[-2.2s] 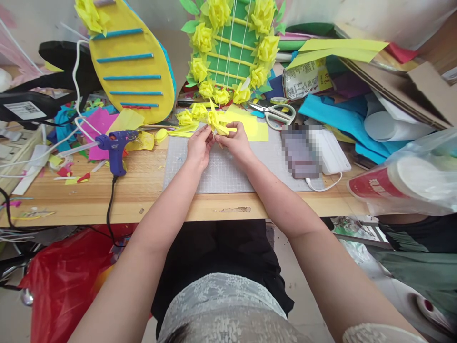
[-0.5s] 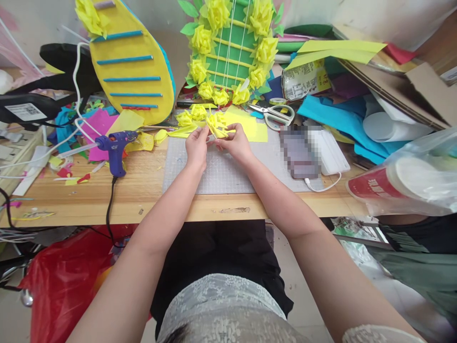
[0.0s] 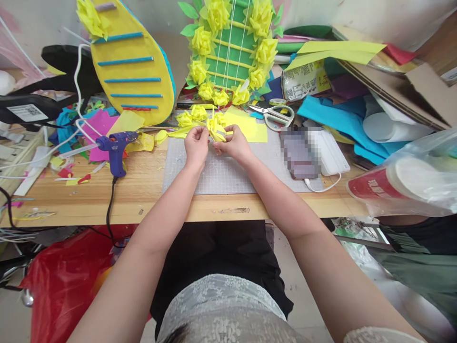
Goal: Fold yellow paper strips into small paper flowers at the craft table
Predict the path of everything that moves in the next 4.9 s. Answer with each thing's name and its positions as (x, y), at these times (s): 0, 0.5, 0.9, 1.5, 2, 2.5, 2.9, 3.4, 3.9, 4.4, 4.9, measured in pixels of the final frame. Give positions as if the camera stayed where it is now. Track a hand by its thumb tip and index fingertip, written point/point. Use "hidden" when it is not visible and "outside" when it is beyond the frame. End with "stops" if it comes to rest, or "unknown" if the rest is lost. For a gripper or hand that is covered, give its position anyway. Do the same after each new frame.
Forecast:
yellow paper flower: (216, 128) (203, 122) (204, 120) (202, 119) (208, 123) (211, 123) (209, 125) (209, 125) (209, 125) (208, 122) (191, 121)
thin wooden stick: (218, 142) (208, 137) (209, 136) (209, 135) (211, 136) (212, 137) (211, 137) (211, 137) (211, 137) (210, 138) (223, 135)
left hand: (208, 127)/(206, 130) (200, 122)/(198, 127) (200, 123)/(199, 126) (202, 125)/(200, 129) (209, 129)/(203, 128) (208, 131)/(205, 128) (205, 129)/(205, 129) (205, 125)/(202, 131) (207, 128)/(203, 129) (204, 124)/(202, 128) (187, 120)/(185, 125)
right hand: (209, 144)/(225, 132) (209, 141)/(220, 135) (211, 141)/(212, 142) (210, 142)/(214, 148) (213, 140)/(216, 146) (212, 142)/(215, 148) (212, 142)/(213, 148) (211, 142)/(213, 149) (210, 143)/(212, 150) (207, 144)/(212, 146) (222, 142)/(223, 140)

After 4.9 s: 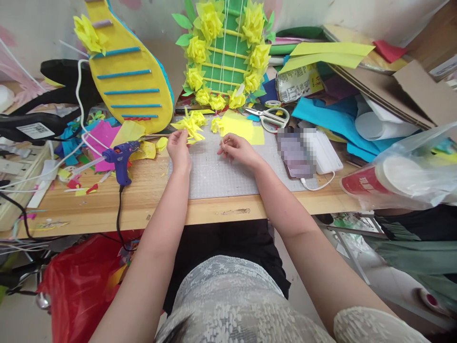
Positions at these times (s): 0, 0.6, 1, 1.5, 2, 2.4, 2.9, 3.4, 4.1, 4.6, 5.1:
yellow paper flower: (190, 129) (214, 136) (218, 133) (219, 135) (219, 137) (220, 135) (220, 134) (222, 134) (220, 135) (219, 136) (215, 138)
thin wooden stick: (222, 141) (218, 138) (229, 133) (226, 136) stops
left hand: (186, 128)/(185, 133) (209, 136)/(207, 138) (221, 149)/(220, 140) (215, 146)/(218, 140) (214, 144)/(216, 139) (215, 142)/(216, 143) (215, 142)/(217, 143) (214, 145)/(218, 141) (214, 145)/(216, 141) (210, 145)/(214, 143) (203, 141)/(199, 139)

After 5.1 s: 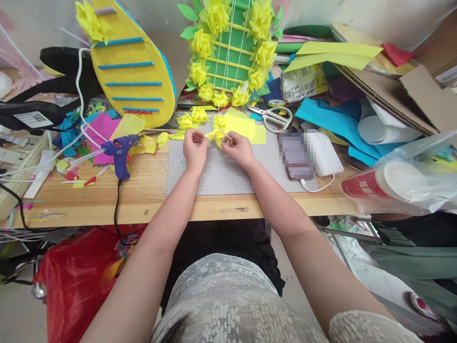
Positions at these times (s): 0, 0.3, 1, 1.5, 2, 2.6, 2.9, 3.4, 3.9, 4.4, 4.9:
yellow paper flower: (216, 135) (219, 135) (221, 133) (222, 133) (221, 133) (221, 130) (220, 132) (222, 129) (228, 127) (226, 135) (225, 134)
thin wooden stick: (226, 135) (226, 137) (226, 134) (227, 134) (226, 134) (232, 124) (238, 121) (233, 125) (263, 111) (229, 122) (231, 120)
left hand: (204, 138)/(201, 135) (211, 138)/(208, 138) (213, 140)/(213, 140) (215, 141)/(216, 139) (214, 140)/(213, 138) (217, 135)/(219, 132) (215, 135)/(217, 130) (211, 142)/(213, 136) (211, 134)/(210, 131) (219, 138)/(219, 138) (222, 142)/(222, 142)
right hand: (222, 145)/(224, 146) (221, 145)/(223, 146) (221, 143)/(224, 144) (222, 142)/(224, 143) (220, 142)/(223, 143) (223, 129)/(228, 135) (223, 128)/(232, 134) (222, 137)/(230, 134) (246, 121)/(247, 117) (222, 136)/(221, 133) (225, 133)/(226, 132)

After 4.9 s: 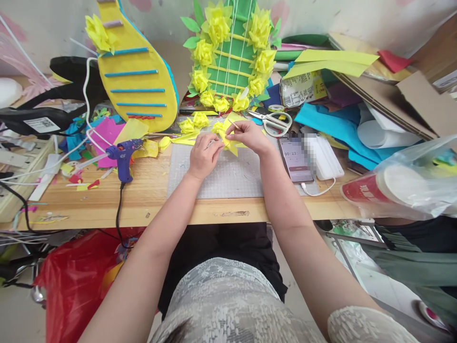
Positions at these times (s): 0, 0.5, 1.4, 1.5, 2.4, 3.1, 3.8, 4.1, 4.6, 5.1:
yellow paper flower: (226, 138) (230, 141) (220, 133) (220, 132) (216, 129) (218, 131) (216, 130) (212, 129) stops
thin wooden stick: (232, 125) (229, 123) hidden hidden (234, 124) (238, 123) (231, 125) (230, 125) (209, 138) (210, 138)
left hand: (223, 146)/(223, 146) (223, 149)/(225, 149) (213, 138)/(209, 138) (214, 138)/(208, 137) (211, 138)/(214, 135) (214, 140)/(213, 137) (210, 140)/(215, 133) (206, 138)/(207, 135) (205, 136)/(204, 129) (210, 138)/(204, 129)
right hand: (226, 138)/(227, 136) (224, 136)/(226, 135) (215, 139)/(224, 139) (216, 138)/(225, 138) (220, 135)/(227, 138) (223, 136)/(226, 135) (217, 136)/(223, 137) (219, 131)/(225, 134) (213, 138)/(219, 140) (212, 138)/(222, 143)

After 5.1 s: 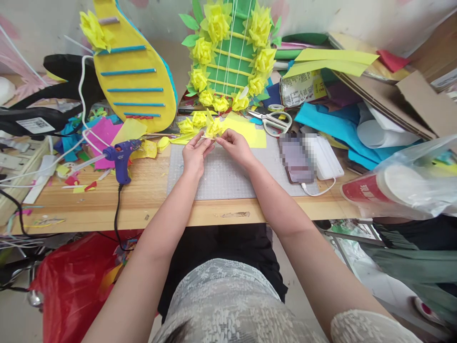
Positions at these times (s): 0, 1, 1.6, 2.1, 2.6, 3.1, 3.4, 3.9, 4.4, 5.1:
thin wooden stick: (210, 138) (214, 142) (220, 140) (227, 145) (227, 146) (226, 144) stops
left hand: (210, 138)/(204, 129) (202, 135)/(202, 135) (206, 138)/(206, 137) (212, 137)/(206, 140) (216, 137)/(205, 141) (212, 140)/(214, 138) (211, 139)/(211, 138) (211, 135)/(202, 140) (215, 136)/(205, 140) (214, 133)/(198, 140)
right hand: (212, 138)/(222, 143) (213, 143)/(216, 137) (211, 141)/(216, 137) (215, 138)/(223, 128) (215, 136)/(225, 126) (215, 134)/(223, 128) (211, 140)/(220, 131) (216, 138)/(224, 131) (220, 142)/(223, 133) (219, 139)/(220, 133)

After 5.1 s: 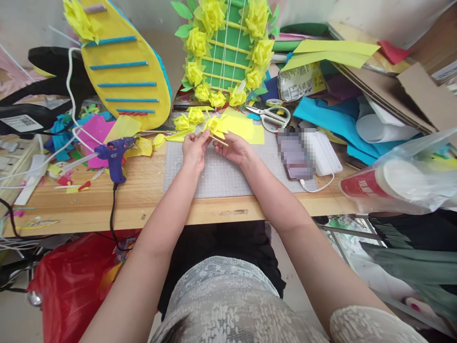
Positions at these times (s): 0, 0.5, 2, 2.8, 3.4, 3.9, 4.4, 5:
yellow paper flower: (216, 127) (211, 128) (207, 129) (205, 131) (200, 129) (197, 128) (217, 124) (219, 124)
thin wooden stick: (220, 141) (216, 141) (216, 140) (212, 143) (209, 146) (229, 123) (234, 122) (235, 122)
left hand: (210, 129)/(194, 137) (206, 128)/(191, 137) (199, 129)/(187, 134) (201, 135)/(186, 136) (196, 129)/(182, 133) (194, 130)/(183, 132) (213, 125)/(209, 132) (210, 135)/(208, 133)
right hand: (215, 136)/(216, 130) (210, 140)/(217, 132) (209, 142)/(219, 133) (204, 145)/(214, 137) (205, 155)/(214, 140) (217, 137)/(220, 139) (215, 130)/(223, 134) (216, 130)/(225, 133)

